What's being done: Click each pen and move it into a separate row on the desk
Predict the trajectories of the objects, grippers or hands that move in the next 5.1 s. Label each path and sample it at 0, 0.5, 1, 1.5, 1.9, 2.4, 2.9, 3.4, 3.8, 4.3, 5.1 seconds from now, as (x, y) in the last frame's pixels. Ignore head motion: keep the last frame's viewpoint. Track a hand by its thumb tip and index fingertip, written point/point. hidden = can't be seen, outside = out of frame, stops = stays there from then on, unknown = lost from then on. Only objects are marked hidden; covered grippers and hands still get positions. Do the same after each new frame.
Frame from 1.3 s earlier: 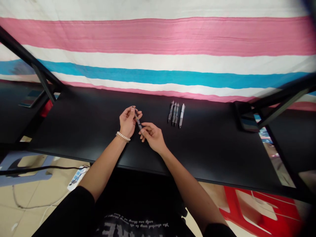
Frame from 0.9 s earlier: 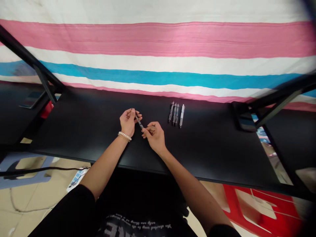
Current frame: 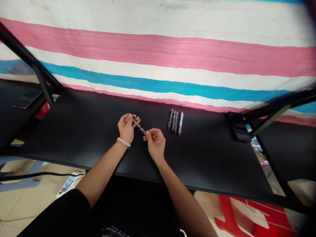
gray click pen: (139, 126) (139, 124) (140, 124) (140, 124) (139, 128) (138, 129) (135, 130) (166, 118) (178, 122) (177, 120) (169, 117)
gray click pen: (170, 119) (170, 119) (170, 119) (170, 119) (170, 119) (170, 119) (170, 119) (170, 119) (170, 119) (170, 119) (165, 115)
gray click pen: (173, 121) (173, 121) (173, 121) (173, 121) (173, 121) (173, 121) (173, 121) (173, 121) (173, 121) (173, 121) (167, 116)
gray click pen: (176, 122) (176, 122) (176, 122) (176, 122) (176, 122) (176, 122) (176, 122) (176, 122) (176, 122) (176, 122) (171, 116)
white click pen: (181, 123) (181, 123) (181, 123) (181, 123) (181, 123) (181, 123) (181, 123) (181, 123) (181, 123) (181, 123) (178, 112)
left hand: (132, 113)/(131, 116) (131, 113)/(130, 116) (131, 113)/(130, 116) (133, 114)/(131, 116) (132, 112)/(131, 116) (131, 113)/(130, 117) (125, 117)/(127, 117) (144, 118)/(147, 117) (142, 119)/(143, 120) stops
right hand: (146, 132)/(148, 132) (148, 132)/(149, 134) (147, 132)/(152, 130) (147, 132)/(151, 131) (145, 133)/(146, 131) (141, 136)/(141, 132) (140, 138)/(140, 133) (166, 128)/(166, 128) (180, 128)/(181, 127) (168, 124)/(179, 119) (165, 120)/(175, 112)

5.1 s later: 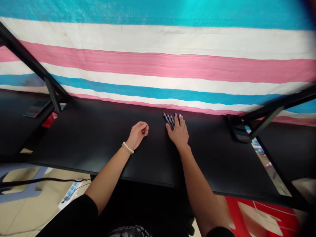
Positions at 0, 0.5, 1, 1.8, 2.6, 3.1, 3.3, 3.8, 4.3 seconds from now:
gray click pen: (171, 122) (153, 131) (155, 139) (162, 141) stops
gray click pen: (166, 120) (149, 131) (151, 138) (153, 136) stops
gray click pen: (169, 121) (150, 131) (152, 138) stops
gray click pen: (173, 120) (157, 127) (158, 137) (164, 126) stops
white click pen: (180, 117) (161, 127) (162, 137) (164, 136) (158, 128) (156, 123) (156, 123) (155, 124) (154, 124)
left hand: (147, 125)/(146, 126) (148, 127)/(147, 124) (150, 131)/(152, 129) (150, 132)/(152, 131) (146, 122)/(143, 121) (143, 120)/(141, 120) (143, 120)/(141, 120) (142, 120)/(141, 120) (139, 119)/(138, 120)
right hand: (167, 125)/(176, 116) (148, 138)/(153, 127) (158, 148)/(159, 140) (160, 146)/(158, 148) (159, 132)/(157, 132) (160, 130)/(159, 126) (158, 131)/(158, 129) (159, 131)/(159, 127) (162, 131)/(160, 133)

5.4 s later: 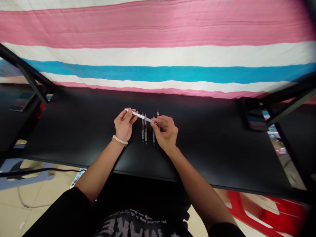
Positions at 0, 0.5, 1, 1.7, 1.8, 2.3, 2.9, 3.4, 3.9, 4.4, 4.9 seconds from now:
gray click pen: (157, 115) (157, 115) (157, 115) (157, 115) (157, 115) (159, 118) (144, 119) stops
white click pen: (141, 117) (141, 117) (133, 125) (178, 108) stops
left hand: (133, 110)/(132, 109) (133, 110)/(133, 110) (122, 108)/(125, 115) (131, 112)/(136, 111) (133, 113)/(136, 112) (136, 113)/(136, 113) (137, 111)/(137, 111) stops
right hand: (153, 123)/(158, 117) (152, 123)/(157, 119) (142, 133)/(142, 131) (182, 116)/(182, 116) (182, 117)/(182, 115) (159, 129)/(158, 124) (153, 125)/(151, 124) (152, 124)/(155, 119) (152, 124)/(155, 118) (155, 125)/(155, 126) (154, 125)/(158, 120)

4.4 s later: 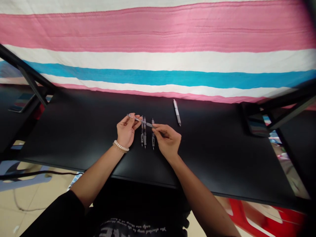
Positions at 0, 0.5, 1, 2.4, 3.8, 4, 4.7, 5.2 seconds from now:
gray click pen: (153, 136) (153, 136) (153, 136) (156, 126) (141, 123) (141, 123) (143, 123) (140, 121)
gray click pen: (143, 122) (142, 122) (143, 124) (172, 111) stops
left hand: (134, 114)/(135, 114) (134, 114)/(134, 114) (133, 112)/(135, 115) (128, 113)/(134, 117) (133, 113)/(133, 112) (132, 113)/(132, 112) (132, 114)/(132, 113) (128, 112)/(128, 113)
right hand: (154, 128)/(154, 130) (154, 128)/(158, 124) (153, 128)/(156, 129) (154, 136)/(154, 137) (153, 127)/(156, 122) (152, 128)/(157, 124) (151, 128)/(154, 123) (154, 128)/(156, 124)

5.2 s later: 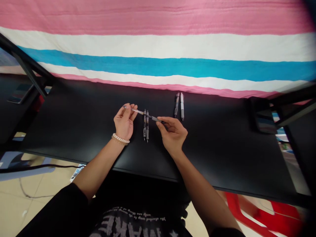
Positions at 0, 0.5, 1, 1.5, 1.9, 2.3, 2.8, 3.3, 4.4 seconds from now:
gray click pen: (144, 114) (145, 115) (146, 116) (139, 122) (142, 121) (173, 107) stops
gray click pen: (148, 126) (148, 126) (148, 126) (148, 126) (148, 126) (148, 126) (149, 120) (150, 120) (144, 116)
left hand: (131, 105)/(131, 106) (136, 106)/(135, 107) (138, 107)/(137, 108) (126, 103)/(132, 113) (126, 104)/(140, 108) (125, 106)/(135, 107) (136, 110)/(136, 111) (142, 113)/(141, 113) (134, 105)/(135, 106)
right hand: (158, 122)/(160, 118) (156, 122)/(164, 115) (156, 123)/(161, 117) (146, 131)/(147, 128) (150, 129)/(149, 128) (168, 118)/(170, 115) (153, 132)/(148, 129) (152, 131)/(149, 131) (155, 123)/(153, 123)

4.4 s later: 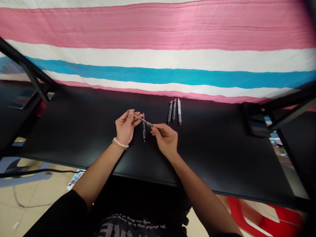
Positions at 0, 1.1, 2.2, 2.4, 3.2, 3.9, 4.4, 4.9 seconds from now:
gray click pen: (144, 128) (144, 128) (144, 128) (144, 128) (144, 128) (142, 124) (139, 122) (140, 114)
gray click pen: (143, 120) (144, 121) (140, 126) (136, 131) (142, 124) (166, 113) stops
left hand: (133, 111)/(134, 111) (136, 112)/(136, 113) (127, 108)/(133, 117) (126, 114)/(128, 118) (122, 107)/(137, 111) (145, 122)/(144, 119) (141, 107)/(141, 106) (140, 104)/(138, 104)
right hand: (153, 128)/(151, 127) (154, 127)/(153, 126) (148, 134)/(149, 127) (142, 138)/(142, 133) (148, 134)/(149, 128) (145, 136)/(147, 129) (143, 127)/(146, 123) (147, 122)/(148, 124)

